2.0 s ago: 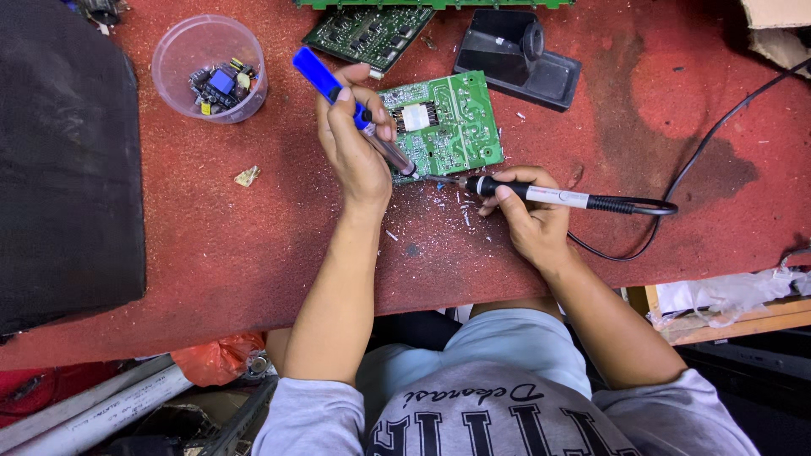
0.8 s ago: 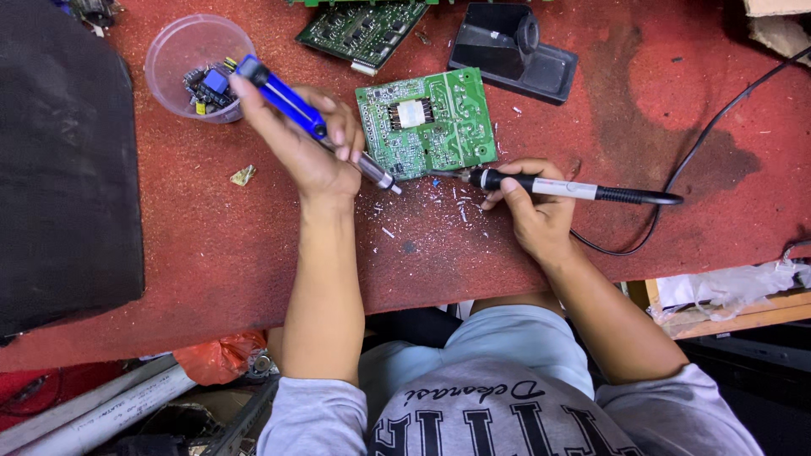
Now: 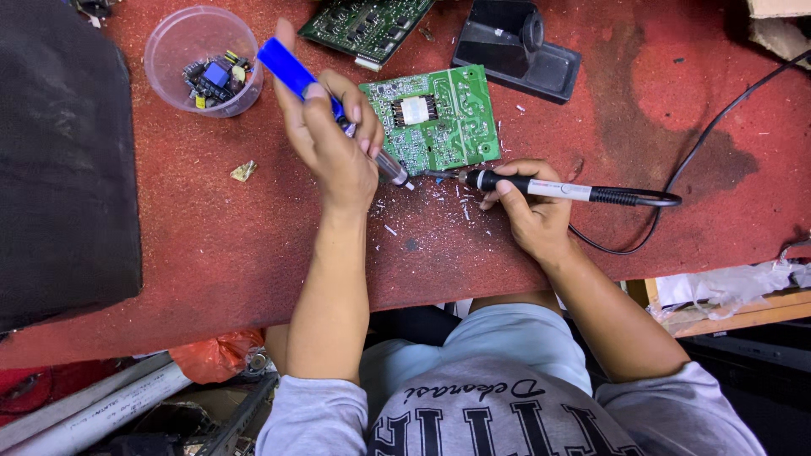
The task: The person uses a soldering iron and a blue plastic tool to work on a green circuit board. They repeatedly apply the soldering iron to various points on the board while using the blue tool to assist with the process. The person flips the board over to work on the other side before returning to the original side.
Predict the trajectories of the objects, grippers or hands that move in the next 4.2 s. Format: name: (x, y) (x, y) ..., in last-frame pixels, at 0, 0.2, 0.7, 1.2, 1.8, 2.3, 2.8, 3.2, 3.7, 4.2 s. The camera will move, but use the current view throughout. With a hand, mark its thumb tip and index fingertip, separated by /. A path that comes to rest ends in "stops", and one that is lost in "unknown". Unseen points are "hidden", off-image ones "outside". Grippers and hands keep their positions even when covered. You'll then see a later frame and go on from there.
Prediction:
black and white soldering iron: (522, 185) (523, 185) (517, 195) (499, 225) (492, 239) (493, 237) (503, 230) (533, 211) (521, 217) (507, 221)
blue desoldering pump: (335, 111) (338, 111) (349, 106) (355, 109) (359, 110) (363, 110) (371, 112) (416, 110) (351, 112) (343, 114)
left hand: (318, 84)/(283, 31) (325, 86)/(290, 35) (345, 85)/(338, 43) (355, 89)/(346, 45) (360, 92)/(355, 49) (364, 92)/(357, 51) (372, 95)/(368, 54) (440, 113)/(421, 61) (305, 104)/(374, 87) (321, 79)/(293, 29)
right hand: (501, 182)/(504, 171) (501, 182)/(502, 173) (491, 196)/(494, 179) (473, 219)/(476, 209) (466, 230)/(468, 219) (469, 229)/(471, 218) (478, 221)/(480, 212) (508, 199)/(513, 192) (495, 207)/(499, 198) (479, 212)/(484, 204)

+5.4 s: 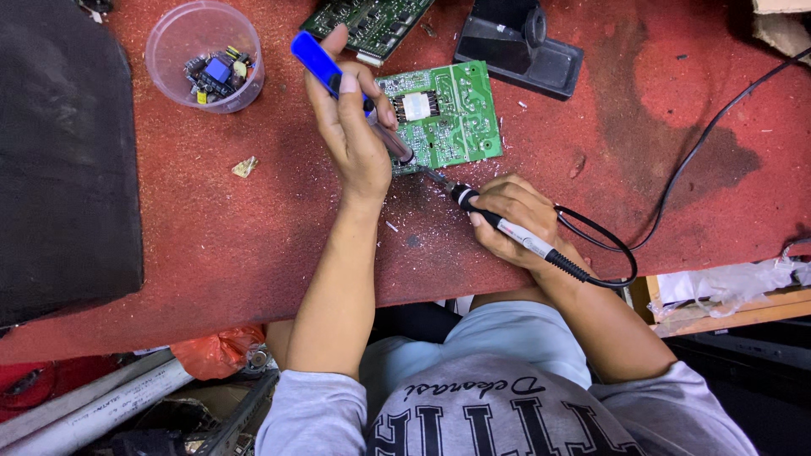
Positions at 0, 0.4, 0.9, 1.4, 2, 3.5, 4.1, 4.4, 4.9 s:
black and white soldering iron: (498, 223) (498, 223) (503, 217) (533, 203) (506, 217) (515, 209) (542, 200) (529, 204) (552, 200)
blue desoldering pump: (354, 100) (358, 99) (370, 101) (396, 96) (324, 117) (371, 104) (353, 89) (354, 129) (346, 165)
left hand: (346, 79)/(342, 37) (355, 80)/(348, 38) (373, 84)/(366, 40) (417, 91)/(407, 48) (262, 71)/(343, 66) (365, 84)/(367, 44) (382, 81)/(349, 27) (396, 161)/(375, 126) (387, 152)/(375, 144)
right hand: (472, 213)/(474, 205) (471, 214)/(474, 205) (478, 210)/(480, 200) (507, 190)/(513, 182) (479, 209)/(483, 199) (486, 201)/(490, 192) (517, 191)/(522, 179) (497, 193)/(504, 178) (523, 187)/(530, 170)

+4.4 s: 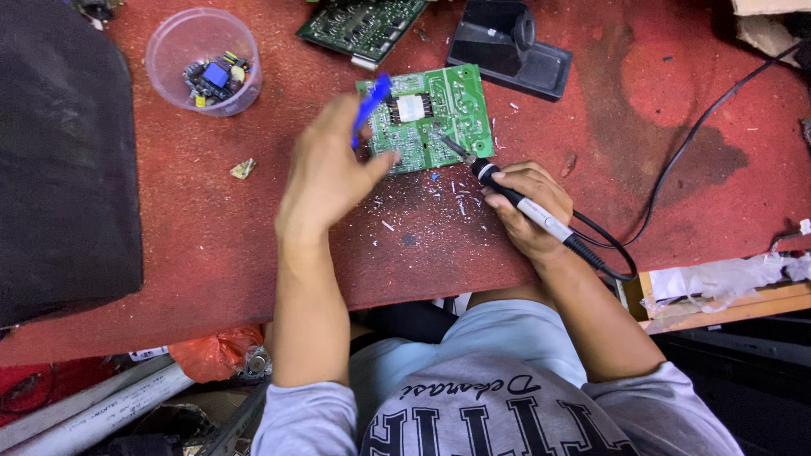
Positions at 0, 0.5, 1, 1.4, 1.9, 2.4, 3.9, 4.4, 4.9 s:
black and white soldering iron: (520, 201) (542, 197) (477, 164) (470, 154) (463, 155) (492, 142) (510, 148) (582, 104) (565, 129)
blue desoldering pump: (348, 130) (341, 165) (360, 169) (361, 167) (361, 166) (357, 164) (394, 181) (390, 192) (387, 189)
green circuit board with white transformer: (424, 119) (433, 108) (445, 114) (437, 114) (437, 111) (429, 109) (429, 114) (430, 120) (433, 127)
left hand: (390, 161)/(369, 127) (381, 153)/(370, 145) (400, 154)/(391, 141) (401, 148)/(394, 139) (397, 146)/(392, 138) (387, 136)/(380, 127) (416, 151)/(405, 150) (420, 160)/(406, 158) (419, 158)/(404, 158)
right hand: (489, 191)/(495, 176) (513, 184)/(520, 168) (447, 147)/(455, 134) (444, 134)/(449, 124) (442, 136)/(444, 128) (462, 123)/(474, 111) (484, 140)/(491, 119) (603, 98)/(553, 65) (566, 109)/(546, 110)

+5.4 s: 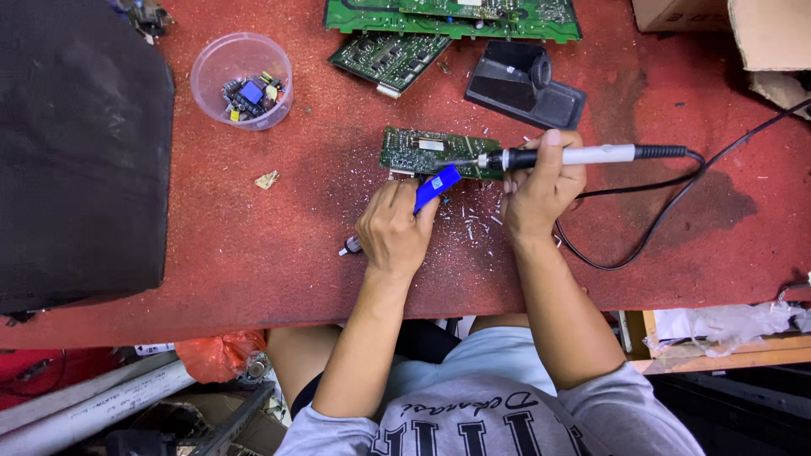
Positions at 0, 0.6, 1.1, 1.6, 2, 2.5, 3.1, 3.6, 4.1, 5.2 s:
black and white soldering iron: (558, 156) (558, 143) (554, 146) (553, 150) (549, 150) (546, 150) stops
right hand: (558, 134)/(532, 146) (554, 122)/(532, 139) (547, 124)/(527, 141) (548, 128)/(528, 145) (545, 129)/(525, 144) (539, 129)/(519, 144) stops

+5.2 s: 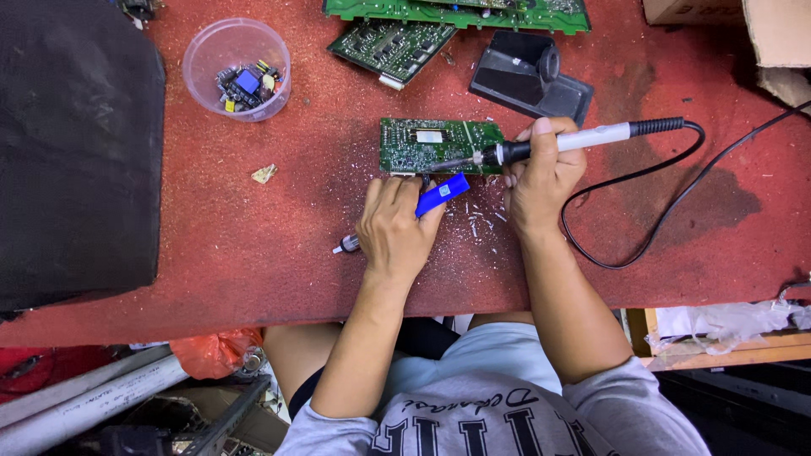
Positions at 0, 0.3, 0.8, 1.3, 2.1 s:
black and white soldering iron: (551, 144) (547, 145) (554, 116) (518, 134) (582, 138)
blue desoldering pump: (402, 214) (400, 209) (400, 202) (403, 208) (377, 156)
green circuit board with white transformer: (442, 147) (438, 141) (438, 130) (426, 138) (443, 144)
left hand: (433, 185)/(421, 187) (433, 179)/(419, 182) (435, 172)/(418, 169) (435, 179)/(426, 184) (409, 151)/(405, 139)
right hand: (546, 121)/(524, 137) (542, 122)/(522, 133) (553, 90)/(530, 103) (495, 115)/(499, 111) (574, 123)/(569, 113)

